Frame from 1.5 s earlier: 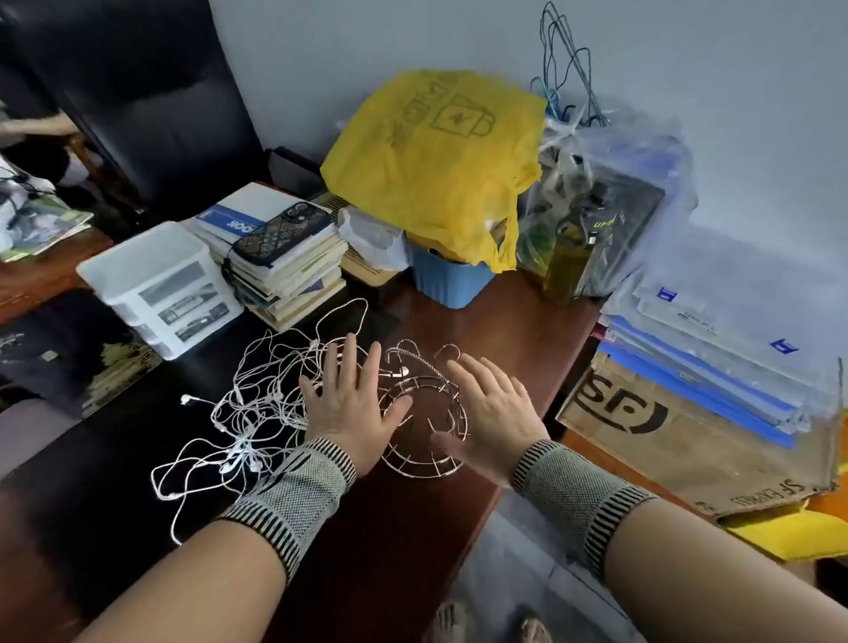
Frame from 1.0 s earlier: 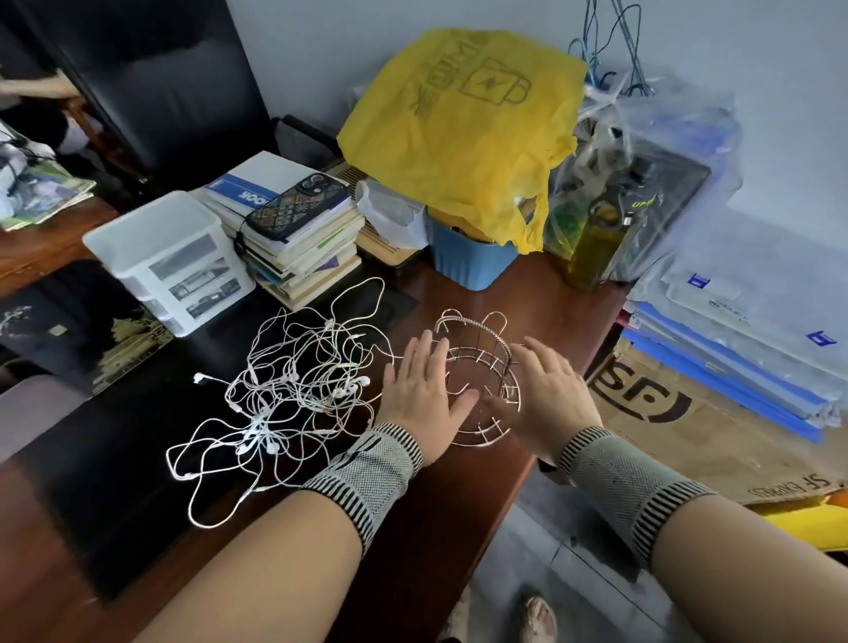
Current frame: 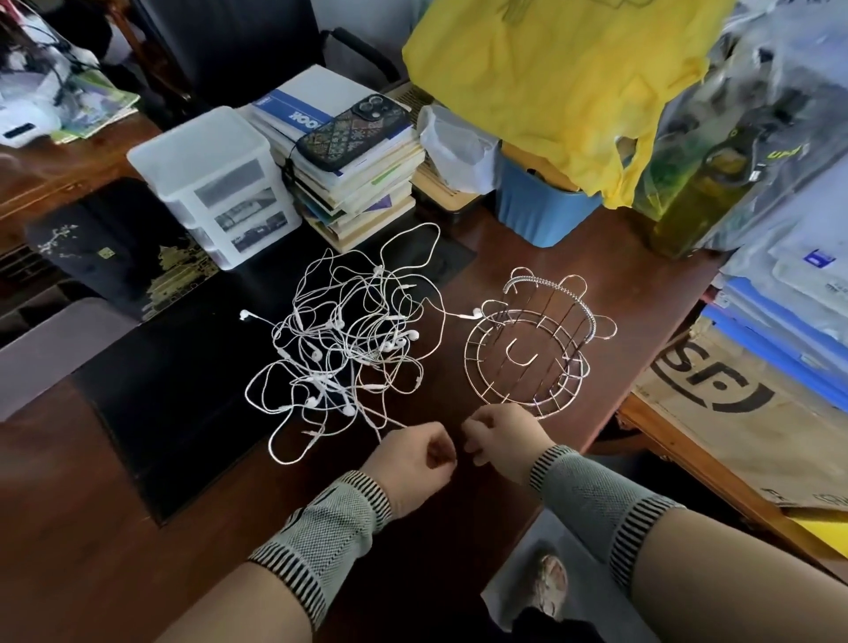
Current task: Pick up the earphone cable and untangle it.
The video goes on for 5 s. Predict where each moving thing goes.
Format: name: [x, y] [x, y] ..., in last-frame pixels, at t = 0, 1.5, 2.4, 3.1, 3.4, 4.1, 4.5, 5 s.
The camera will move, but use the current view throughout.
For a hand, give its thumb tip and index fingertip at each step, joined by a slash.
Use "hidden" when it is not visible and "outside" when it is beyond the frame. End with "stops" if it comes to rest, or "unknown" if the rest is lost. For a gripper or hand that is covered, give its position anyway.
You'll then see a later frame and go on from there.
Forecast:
white wired earphones: hidden hidden hidden [415, 309] [449, 309] [512, 305] [513, 317] [484, 311]
tangled bunch of white earphones: [347, 342] [345, 327] [331, 327] [372, 363] [409, 360] [409, 354] [414, 352] [410, 372]
left hand: [453, 465]/[454, 461] [330, 366]/[329, 359] [290, 323]/[291, 329] [412, 278]/[409, 273] [434, 269]/[439, 288] [355, 324]/[340, 295] [432, 324]/[426, 346] [445, 263]/[435, 277]
right hand: [466, 423]/[463, 436] [419, 364]/[426, 351] [404, 360]/[400, 362] [432, 342]/[422, 321] [465, 317]/[461, 333] [578, 290]/[564, 299] [588, 276]/[599, 295] [554, 301]/[563, 323]

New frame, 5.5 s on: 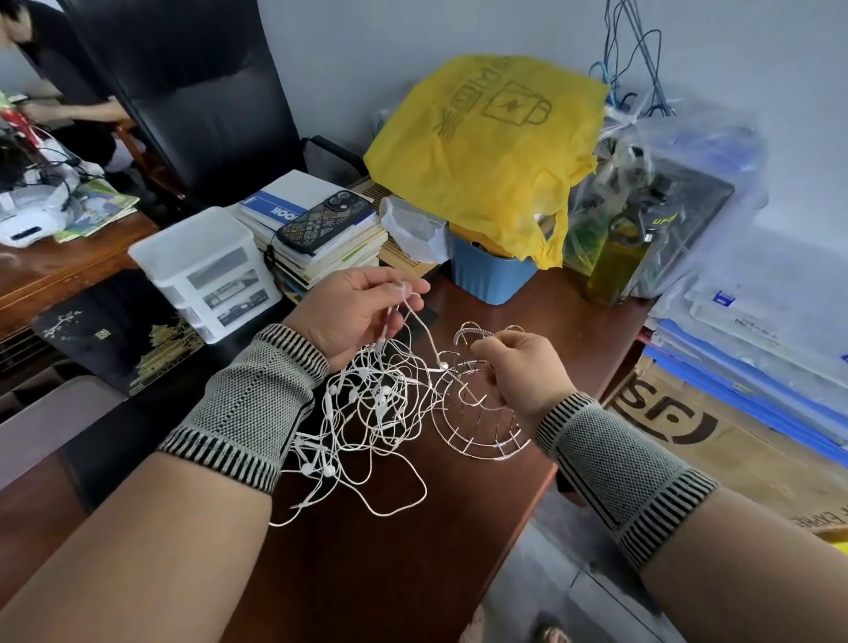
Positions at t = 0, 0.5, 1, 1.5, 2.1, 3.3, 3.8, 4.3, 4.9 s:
metal wire stand with hooks: [477, 398] [477, 398] [477, 398] [477, 398] [477, 398] [477, 398] [477, 398] [477, 398] [495, 386]
white wired earphones: [429, 337] [442, 310] [447, 315] [460, 325] [517, 321] [513, 368] [503, 313] [472, 307] [445, 306]
tangled bunch of white earphones: [371, 404] [377, 406] [385, 415] [382, 415] [380, 407] [381, 418] [382, 412] [366, 392] [366, 392]
left hand: [406, 290]/[426, 292] [419, 313]/[461, 283] [447, 351]/[449, 343] [440, 305]/[449, 317] [445, 266]/[450, 279] [441, 339]/[449, 338] [471, 291]/[479, 309] [449, 283]/[461, 295] [423, 275]/[439, 282]
right hand: [477, 347]/[484, 363] [427, 339]/[418, 326] [475, 274]/[467, 300] [477, 311]/[467, 333] [600, 289]/[602, 326] [525, 360]/[529, 377] [514, 321]/[515, 337] [551, 317]/[541, 322] [527, 335]/[517, 344]

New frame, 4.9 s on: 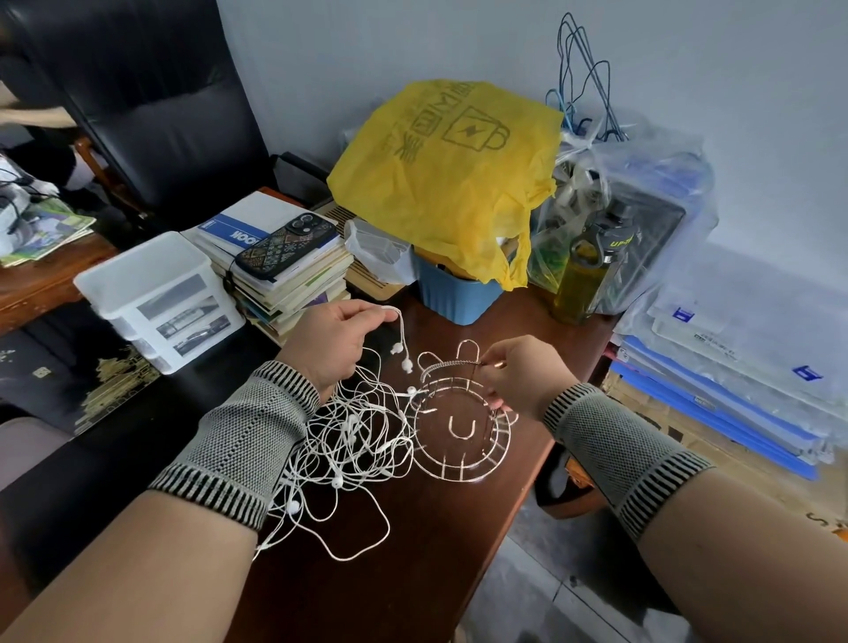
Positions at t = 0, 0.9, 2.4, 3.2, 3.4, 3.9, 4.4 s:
metal wire stand with hooks: [458, 415] [476, 404] [513, 375] stops
white wired earphones: [401, 338] [477, 391] [466, 400] [456, 441] [469, 431] [447, 448] [488, 439]
left hand: [379, 308]/[395, 314] [472, 365]/[486, 379] [461, 424]/[459, 433] [429, 450]/[428, 465] [437, 454]/[432, 471] [423, 457]/[418, 470] [344, 438]/[332, 459]
right hand: [487, 364]/[477, 373] [508, 348]/[505, 337] [478, 392]/[480, 429] [482, 410]/[480, 385] [437, 451]/[436, 463] [462, 457]/[444, 422] [541, 438]/[532, 452]

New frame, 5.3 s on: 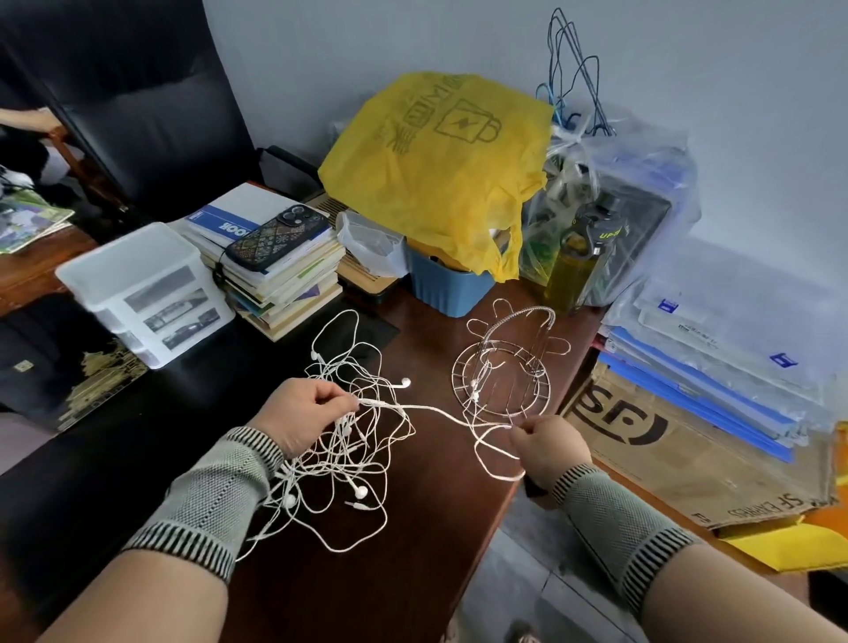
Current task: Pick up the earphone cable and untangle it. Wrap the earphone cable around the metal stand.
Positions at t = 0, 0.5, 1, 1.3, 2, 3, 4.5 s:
white wired earphones: [474, 427] [477, 429] [443, 407] [481, 430] [492, 443] [492, 393] [493, 411]
left hand: [361, 397]/[356, 410] [364, 388]/[361, 404] [425, 394]/[420, 409] [391, 391]/[385, 405] [490, 374]/[469, 360] [500, 384]/[498, 368] [496, 392]/[494, 395]
right hand: [513, 428]/[511, 434] [507, 390]/[501, 412] [424, 407]/[423, 431] [516, 402]/[507, 423] [537, 449]/[530, 466] [492, 410]/[488, 421] [481, 429]/[474, 442]

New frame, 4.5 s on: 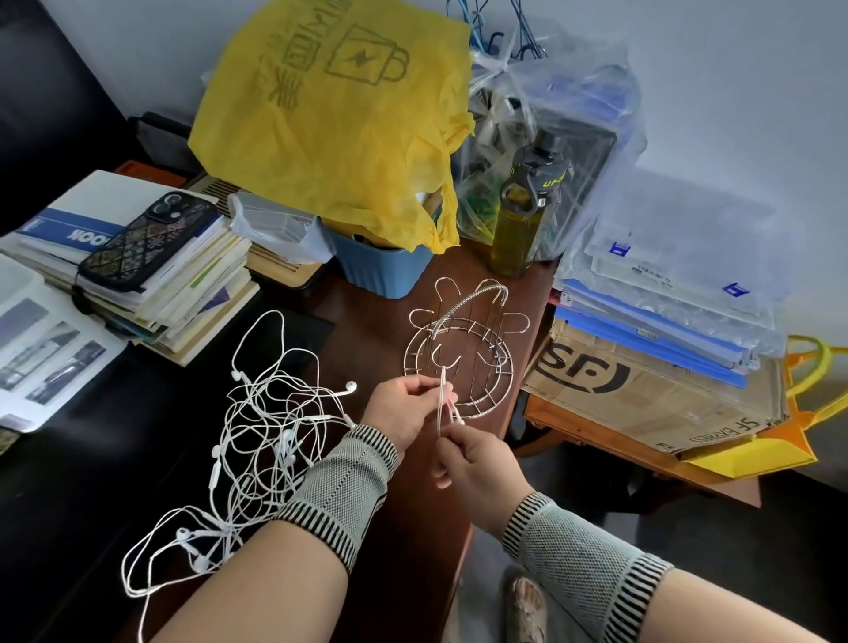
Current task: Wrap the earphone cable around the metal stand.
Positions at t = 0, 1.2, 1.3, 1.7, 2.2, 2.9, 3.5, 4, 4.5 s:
metal wire stand with hooks: [461, 350] [470, 352] [468, 356] [446, 374] [446, 375] [450, 375] stops
white wired earphones: [450, 414] [486, 369] [488, 369] [484, 391] [477, 410] [489, 400] [466, 402] [468, 402] [473, 403]
left hand: [451, 388]/[449, 391] [453, 380]/[442, 343] [458, 387]/[448, 357] [463, 414]/[449, 386] [474, 412]/[447, 379] [465, 405]/[458, 398] [464, 405]/[463, 399] [460, 419]/[454, 395] [468, 406]/[466, 399]
right hand: [439, 438]/[433, 460] [523, 360]/[508, 373] [525, 353]/[509, 366] [511, 369]/[503, 381] [490, 406]/[478, 409] [509, 393]/[513, 400] [465, 403]/[453, 400] [458, 415]/[454, 431] [454, 402]/[463, 432]

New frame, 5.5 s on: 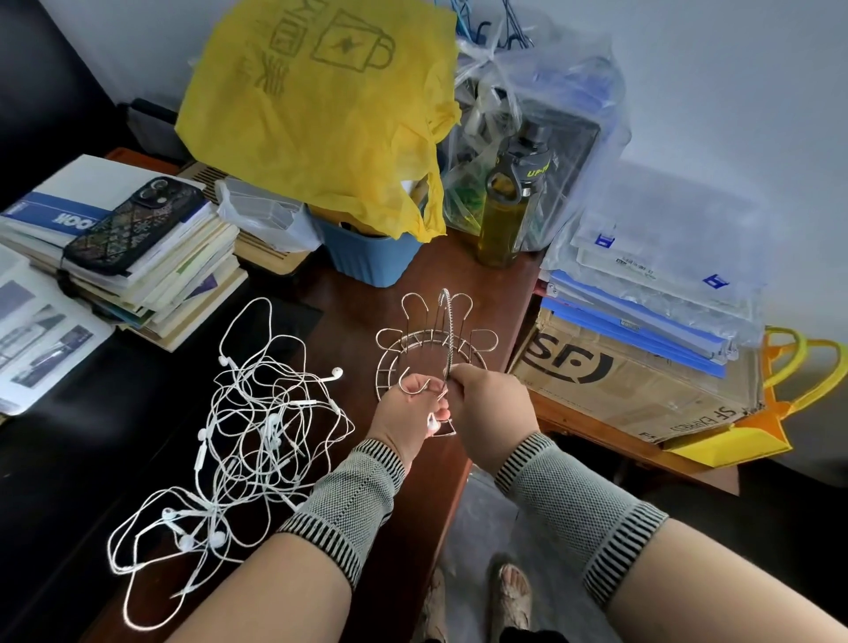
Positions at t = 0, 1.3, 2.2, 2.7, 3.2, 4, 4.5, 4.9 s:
white wired earphones: [440, 404] [455, 390] [470, 399] [473, 395] [468, 383] [466, 389] [463, 389] [459, 390]
left hand: [440, 396]/[443, 393] [457, 384]/[453, 385] [461, 426]/[458, 423] [482, 423]/[485, 433] [452, 378]/[455, 401] [443, 391]/[468, 415] [444, 389]/[463, 395] [449, 419]/[468, 416]
right hand: [450, 372]/[449, 389] [465, 387]/[466, 373] [518, 421]/[490, 414] [491, 410]/[489, 408] [475, 363]/[482, 375] [465, 364]/[471, 373] [456, 366]/[467, 379] [458, 367]/[468, 379]

